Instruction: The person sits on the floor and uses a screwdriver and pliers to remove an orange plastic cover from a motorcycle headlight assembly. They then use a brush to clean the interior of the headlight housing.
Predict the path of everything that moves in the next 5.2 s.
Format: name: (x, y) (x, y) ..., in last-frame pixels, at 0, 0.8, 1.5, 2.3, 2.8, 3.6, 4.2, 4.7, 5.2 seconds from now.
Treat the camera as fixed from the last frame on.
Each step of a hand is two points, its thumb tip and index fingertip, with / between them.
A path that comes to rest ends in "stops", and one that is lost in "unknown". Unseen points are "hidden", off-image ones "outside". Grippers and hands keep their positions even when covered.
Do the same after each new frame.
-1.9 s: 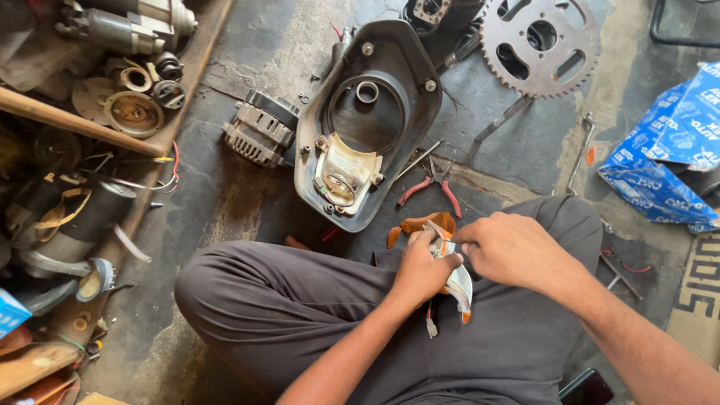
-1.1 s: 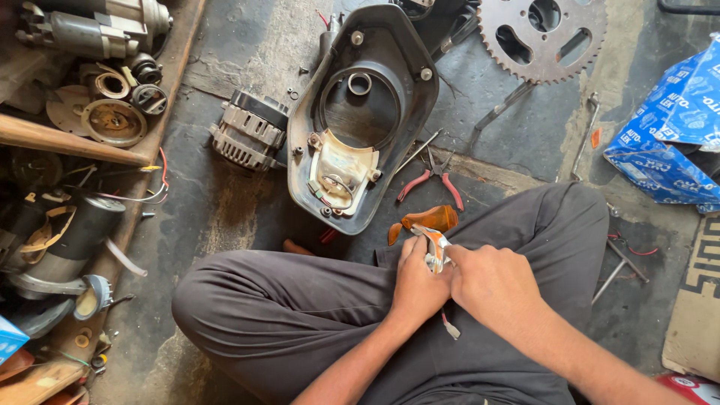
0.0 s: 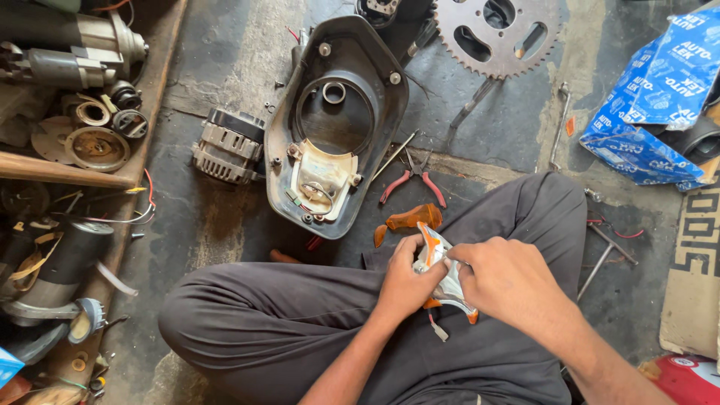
chrome lamp reflector with broken orange cover: (446, 276) (457, 276) (447, 266) (430, 252) (377, 227) (272, 204) (350, 199) (409, 217) (409, 231)
screwdriver with green handle and yellow shaft: hidden hidden hidden hidden (540, 124) (442, 252) (438, 256) outside outside
small flat gray metal tool: (452, 260) (479, 233) (456, 161) hidden hidden hidden hidden hidden hidden
left hand: (443, 263)/(430, 239) (449, 277)/(444, 241) (436, 262)/(432, 230) (427, 260)/(432, 224) (350, 237)/(385, 194) (241, 236)/(286, 166) (324, 225)/(349, 193) (389, 238)/(371, 187) (412, 248)/(400, 210)
right hand: (464, 269)/(452, 256) (482, 244)/(477, 228) (449, 184)/(445, 157) unknown

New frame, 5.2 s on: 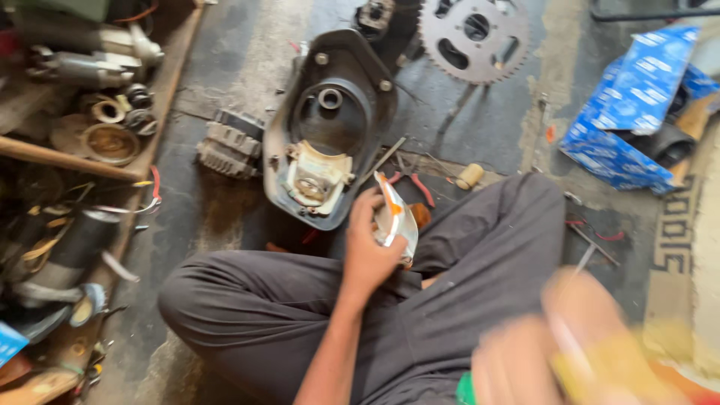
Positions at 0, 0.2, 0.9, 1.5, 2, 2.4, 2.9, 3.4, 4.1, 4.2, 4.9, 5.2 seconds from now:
screwdriver with green handle and yellow shaft: (540, 377) (457, 263) (428, 220) (421, 200) (415, 214) (418, 215) (418, 213) (427, 217) (424, 219) (429, 212) (419, 213) (423, 222)
left hand: (397, 236)/(387, 201) (399, 231)/(382, 201) (392, 209)/(379, 195) (397, 201)/(384, 195) (389, 203)/(381, 197) (391, 201)/(383, 194) (391, 201)/(383, 196) stops
right hand: (573, 398)/(541, 349) (465, 278)/(448, 242) (446, 243)/(432, 221) (443, 213)/(421, 199) (432, 231)/(416, 214) (438, 234)/(428, 215) (432, 228)/(434, 219) (435, 224)/(452, 231) (432, 222)/(442, 234) (437, 221)/(449, 226) (432, 225)/(440, 230) (432, 226)/(446, 253)

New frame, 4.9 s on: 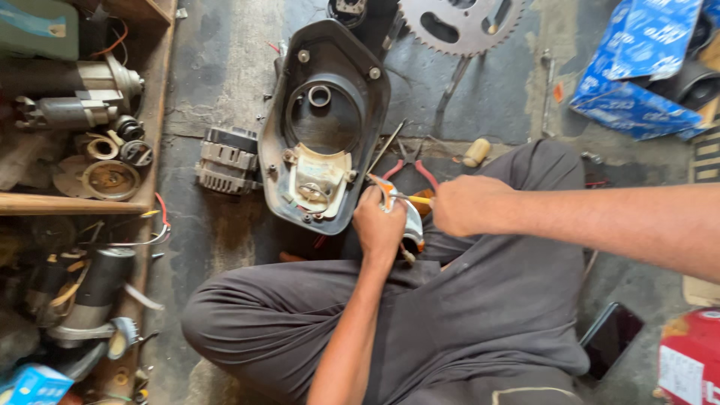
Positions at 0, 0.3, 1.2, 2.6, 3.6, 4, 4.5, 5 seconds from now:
chrome lamp reflector with broken orange cover: (405, 219) (405, 218) (408, 201) (403, 192) (405, 213) (404, 206) (406, 202) (408, 200)
screwdriver with green handle and yellow shaft: (428, 202) (433, 211) (462, 221) (430, 176) (436, 194) (466, 206) (458, 194) (449, 180)
left hand: (399, 196)/(390, 191) (403, 195)/(394, 190) (411, 201)/(390, 177) (416, 189)/(398, 172) (403, 189)/(390, 180) (403, 204)/(393, 176) (407, 180)/(394, 171) (408, 177)/(396, 170)
right hand: (443, 214)/(452, 216) (443, 214)/(461, 240) (475, 241)/(472, 220) (456, 184)/(462, 180) (451, 197)/(459, 181) (482, 223)/(481, 205) (479, 205)/(472, 190) (466, 186)/(458, 173)

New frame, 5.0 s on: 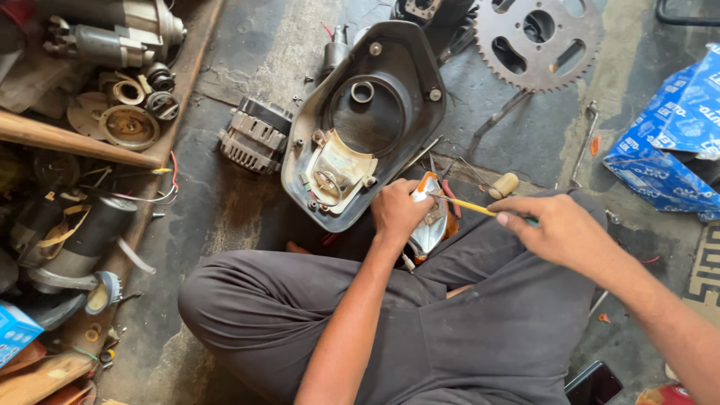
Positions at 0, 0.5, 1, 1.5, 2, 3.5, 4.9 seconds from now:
chrome lamp reflector with broken orange cover: (429, 218) (430, 218) (430, 217) (430, 218) (430, 217) (441, 220) (446, 212)
screwdriver with green handle and yellow shaft: (481, 210) (480, 211) (470, 229) (469, 223) (479, 208) (486, 223) (486, 239)
left hand: (435, 195)/(422, 185) (438, 197)/(426, 189) (437, 192)/(423, 187) (434, 193)/(422, 186) (439, 197)/(422, 193) (450, 202)/(441, 194) (455, 205)/(447, 189)
right hand: (499, 221)/(492, 205) (488, 215)/(488, 206) (479, 239)/(480, 230) (480, 232)/(483, 225) (494, 226)/(493, 207) (495, 239)/(502, 230) (484, 248)/(497, 242)

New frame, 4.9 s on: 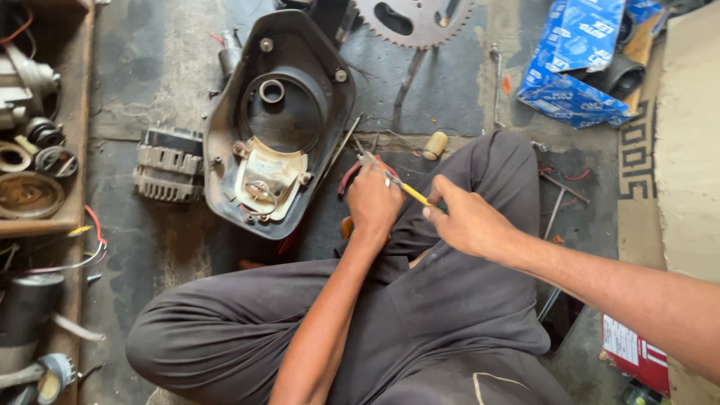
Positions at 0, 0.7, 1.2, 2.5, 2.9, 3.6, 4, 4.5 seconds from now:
chrome lamp reflector with broken orange cover: (386, 186) (378, 193) (373, 199) (370, 202) stops
screwdriver with green handle and yellow shaft: (424, 200) (433, 175) (434, 191) (418, 216) (410, 198) (397, 187) (394, 194) (402, 191)
left hand: (392, 177)/(381, 164) (385, 184)/(371, 168) (370, 190)/(357, 177) (376, 193)/(354, 172) (375, 186)/(357, 172) (366, 184)/(363, 174) (362, 184)/(361, 175) (367, 184)/(356, 175)
right hand: (424, 210)/(435, 201) (447, 176)/(444, 182) (440, 222)/(439, 209) (434, 241)/(428, 215) (422, 209)/(417, 193) (407, 196)/(405, 182) (401, 195)/(401, 200) (411, 195)/(411, 187)

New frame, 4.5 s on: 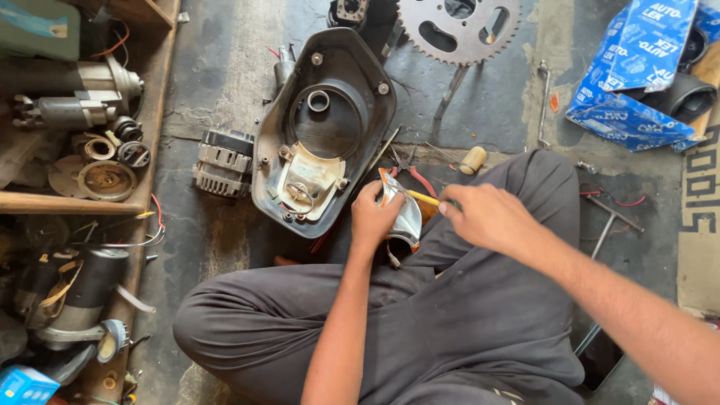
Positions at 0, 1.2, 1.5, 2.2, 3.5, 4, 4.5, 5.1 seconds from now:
screwdriver with green handle and yellow shaft: (434, 201) (438, 202) (449, 234) (444, 215) (444, 215) (438, 227) (446, 206) (445, 209)
left hand: (400, 193)/(391, 183) (401, 200)/(383, 178) (402, 211)/(392, 168) (401, 199)/(394, 170) (397, 193)/(390, 193) stops
right hand: (443, 207)/(443, 199) (450, 220)/(445, 199) (463, 253)/(455, 231) (458, 229)/(456, 219) (452, 224)/(458, 218) (448, 233)/(446, 233) (458, 219)/(458, 206) (453, 215)/(454, 208)

